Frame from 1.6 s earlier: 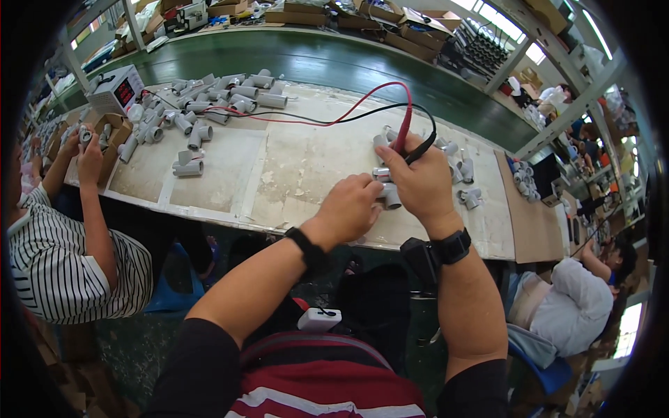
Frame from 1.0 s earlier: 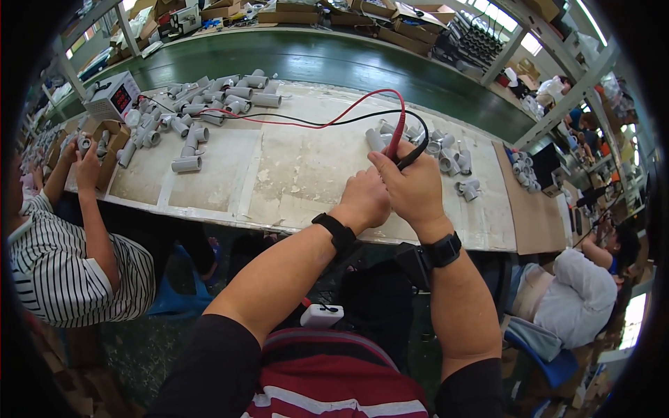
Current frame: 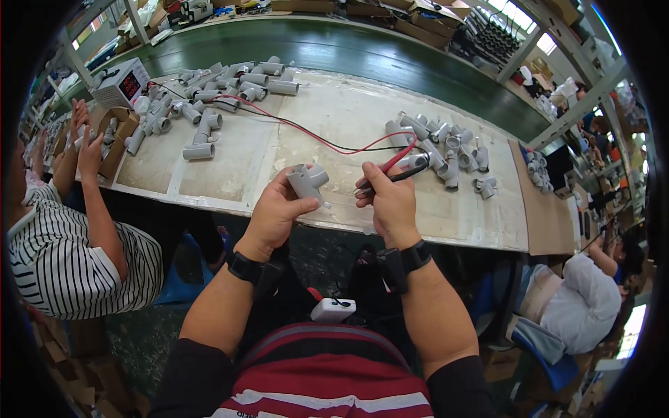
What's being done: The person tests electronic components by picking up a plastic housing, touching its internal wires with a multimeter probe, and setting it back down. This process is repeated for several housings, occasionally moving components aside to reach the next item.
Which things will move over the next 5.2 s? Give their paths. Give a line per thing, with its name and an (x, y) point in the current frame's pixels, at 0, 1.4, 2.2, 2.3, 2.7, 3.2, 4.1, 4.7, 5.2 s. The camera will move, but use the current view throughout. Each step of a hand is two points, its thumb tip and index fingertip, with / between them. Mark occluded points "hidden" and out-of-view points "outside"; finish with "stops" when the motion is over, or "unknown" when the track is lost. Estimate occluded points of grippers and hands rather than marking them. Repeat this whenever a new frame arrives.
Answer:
red and black test probes: (383, 175) (355, 185) (358, 183) (357, 183) (358, 181) (361, 188) stops
left hand: (315, 195)/(312, 168) (321, 195)/(312, 179) (321, 196)/(312, 178) (320, 196)/(312, 178) (322, 196)/(312, 181) (322, 197)/(312, 181) (323, 199)/(314, 181) (325, 203)/(315, 183) (325, 204)/(314, 184)
right hand: (365, 164)/(363, 172) (334, 178)/(339, 187) (336, 178)/(339, 188) (336, 176)/(339, 188) (338, 175)/(341, 188) (342, 178)/(343, 190) (342, 182)/(345, 192) stops

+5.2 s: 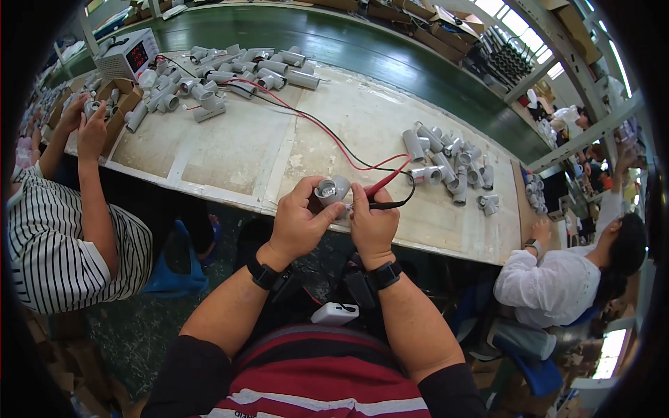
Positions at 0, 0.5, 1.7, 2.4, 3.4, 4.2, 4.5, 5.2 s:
red and black test probes: (372, 198) (372, 200) (370, 200) (380, 198) (394, 197) (395, 207) (412, 201) (401, 207)
grey T-shaped plastic housing: (332, 191) (333, 197) (331, 194) (327, 187) (214, 121) stops
grey T-shaped plastic housing: (414, 144) (414, 144) (414, 144) (414, 144) (414, 144) (414, 144) (414, 144) (388, 148)
left hand: (340, 207)/(330, 185) (340, 211)/(331, 187) (340, 209)/(330, 185) (332, 194)/(323, 179) (352, 214)/(353, 213) (360, 226)/(362, 227) (375, 178)/(377, 154) (388, 165)/(388, 128)
right hand: (355, 186)/(357, 195) (355, 188)/(356, 195) (353, 187)/(356, 193) (364, 186)/(360, 193) (393, 178)/(374, 203) (379, 213)/(370, 212) (400, 203)/(401, 199) (395, 210)/(397, 208)

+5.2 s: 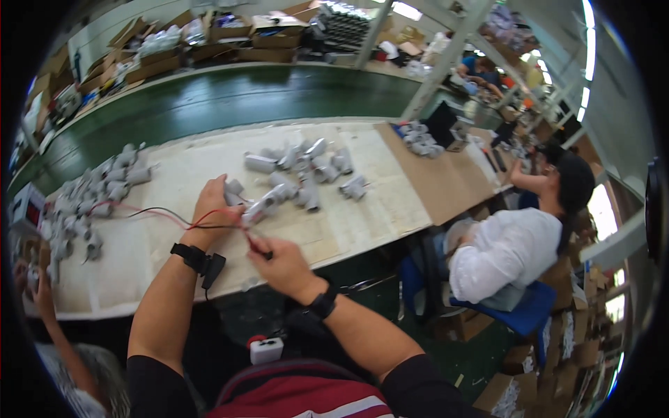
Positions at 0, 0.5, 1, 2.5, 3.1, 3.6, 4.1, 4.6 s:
red and black test probes: (257, 247) (231, 240) (231, 245) (229, 247) (228, 249) (227, 249) (226, 250) (234, 241)
grey T-shaped plastic housing: (233, 192) (191, 285) (181, 269) (192, 273) (189, 274) (190, 274) (187, 276) (152, 258)
left hand: (241, 208)/(226, 174) (212, 299)/(184, 263) (200, 285)/(178, 249) (203, 284)/(181, 248) (203, 284)/(179, 245) (203, 284)/(179, 246) (202, 283)/(176, 247) (162, 259)/(141, 242)
right hand: (251, 253)/(254, 249) (216, 241)/(214, 238) (217, 247)/(215, 246) (211, 255)/(212, 256) (211, 254)/(213, 254) (212, 253)/(213, 252) (211, 253)/(212, 253) (217, 238)/(216, 241)

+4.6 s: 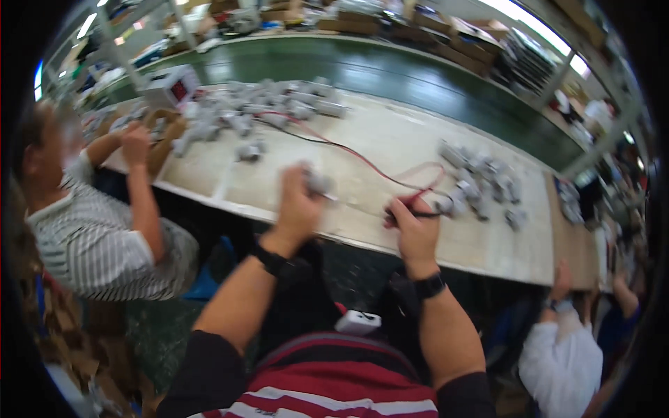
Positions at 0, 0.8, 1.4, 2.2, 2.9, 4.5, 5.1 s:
red and black test probes: (409, 209) (468, 181) (411, 211) (401, 217) (401, 219) (401, 218) (411, 219)
grey T-shaped plastic housing: (317, 184) (282, 144) stops
grey T-shaped plastic housing: (450, 204) (402, 203) (360, 203) (360, 204) (358, 205) (358, 208) (324, 187)
left hand: (319, 191)/(309, 165) (447, 205)/(446, 195) (363, 213)/(353, 200) (367, 216)/(354, 200) (370, 218)/(352, 203) (368, 220)/(351, 203) (329, 194)/(319, 181)
right hand: (395, 199)/(391, 201) (452, 181)/(455, 177) (397, 204)/(394, 204) (385, 210)/(385, 212) (386, 211)/(385, 211) (385, 211)/(384, 211) (397, 212)/(394, 210)

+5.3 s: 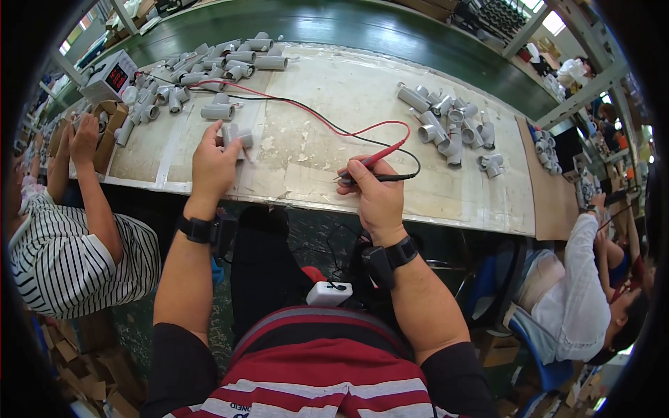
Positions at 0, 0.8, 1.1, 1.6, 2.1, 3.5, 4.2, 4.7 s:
red and black test probes: (373, 169) (381, 146) (365, 114) (366, 62) (365, 70) (371, 146) (344, 169) (335, 165)
grey T-shaped plastic housing: (236, 139) (217, 129) (217, 129) (217, 129) hidden hidden hidden hidden
grey T-shaped plastic housing: hidden hidden hidden hidden (354, 160) (308, 142) (286, 163) (287, 162)
grey T-shaped plastic housing: (414, 98) (414, 98) (414, 98) (394, 95) hidden (379, 116) stops
grey T-shaped plastic housing: (433, 129) (433, 129) (433, 129) (438, 117) hidden hidden (402, 146) (402, 146)
grey T-shaped plastic housing: (453, 148) (453, 148) (453, 148) (439, 162) (444, 164) stops
left hand: (238, 139)/(227, 127) (254, 136)/(252, 118) (429, 151)/(428, 114) (445, 132)/(436, 113) (356, 128)/(362, 109) (296, 158)/(296, 140) (294, 181)/(285, 149) (298, 181)/(288, 150)
right hand: (354, 161)/(350, 160) (374, 141)/(380, 133) (386, 111)/(391, 99) (393, 75)/(398, 68) (372, 82)/(375, 81) (345, 145)/(344, 147) (321, 163)/(319, 163) (314, 161)/(314, 164)

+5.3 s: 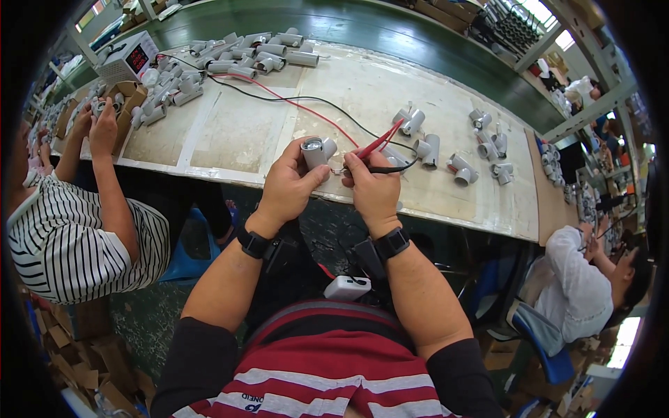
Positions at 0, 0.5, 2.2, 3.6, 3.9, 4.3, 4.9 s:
red and black test probes: (367, 162) (366, 159) hidden (425, 130) (426, 130) (428, 128) (441, 113)
grey T-shaped plastic housing: (318, 152) (316, 152) (317, 152) (200, 124) stops
left hand: (327, 168)/(320, 141) (326, 169)/(319, 141) (327, 170)/(318, 142) (427, 386)/(451, 383) (413, 415)/(434, 414) (417, 258)/(431, 251) (375, 161)/(379, 151)

